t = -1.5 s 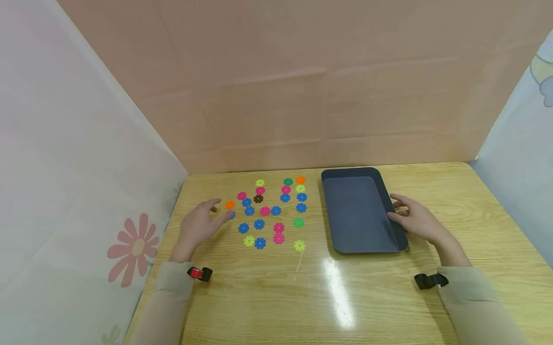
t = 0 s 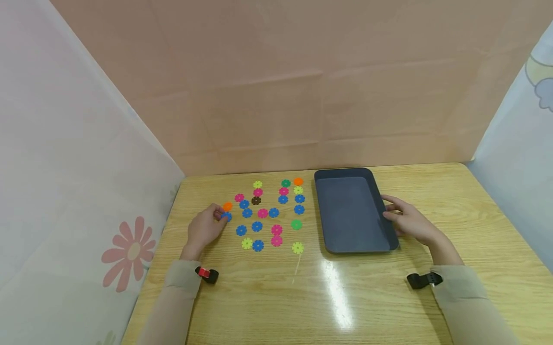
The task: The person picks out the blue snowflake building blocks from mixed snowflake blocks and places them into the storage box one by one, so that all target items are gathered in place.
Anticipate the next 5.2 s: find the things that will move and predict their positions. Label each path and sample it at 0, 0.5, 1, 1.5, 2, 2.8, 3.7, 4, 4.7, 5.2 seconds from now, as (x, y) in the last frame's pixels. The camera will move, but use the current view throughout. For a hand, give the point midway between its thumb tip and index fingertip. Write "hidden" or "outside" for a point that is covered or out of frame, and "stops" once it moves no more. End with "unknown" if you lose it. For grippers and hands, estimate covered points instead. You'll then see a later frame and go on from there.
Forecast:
blue snowflake block: (227, 217) (231, 217) (261, 211) (305, 210) (350, 215) (366, 228) stops
left hand: (227, 217) (231, 215) (262, 209) (309, 209) (356, 214) (371, 222) (339, 203) (321, 195) (305, 210) (305, 210)

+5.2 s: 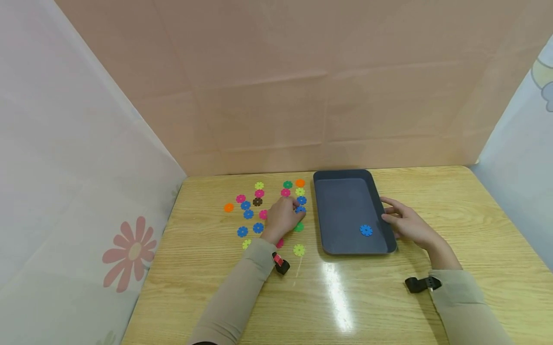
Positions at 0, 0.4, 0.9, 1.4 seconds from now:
blue snowflake block: (301, 210) (302, 209) (305, 206) (328, 202)
left hand: (306, 211) (307, 209) (310, 205) (334, 200)

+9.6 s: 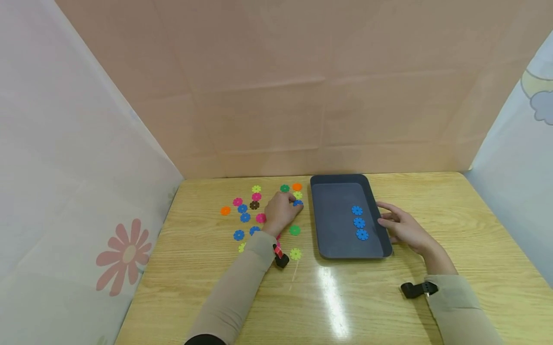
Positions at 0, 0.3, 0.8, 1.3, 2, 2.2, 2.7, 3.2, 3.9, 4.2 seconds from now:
blue snowflake block: (298, 203) (297, 203) (300, 202) (301, 204) (323, 193) (336, 194) (354, 197) stops
left hand: (304, 204) (304, 204) (304, 203) (304, 203) (326, 192) (340, 192) (358, 194) (359, 195) (351, 189) (334, 194)

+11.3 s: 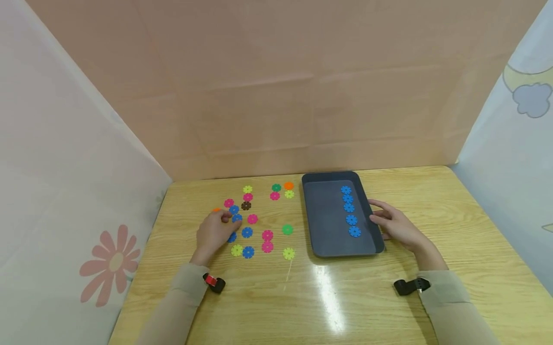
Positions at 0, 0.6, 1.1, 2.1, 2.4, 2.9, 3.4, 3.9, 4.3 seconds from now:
blue snowflake block: (237, 218) (237, 219) (240, 218) (314, 220) (334, 225) (343, 230) stops
left hand: (239, 221) (240, 221) (240, 218) (317, 220) (338, 226) (347, 229) (335, 221) (296, 217) (256, 210)

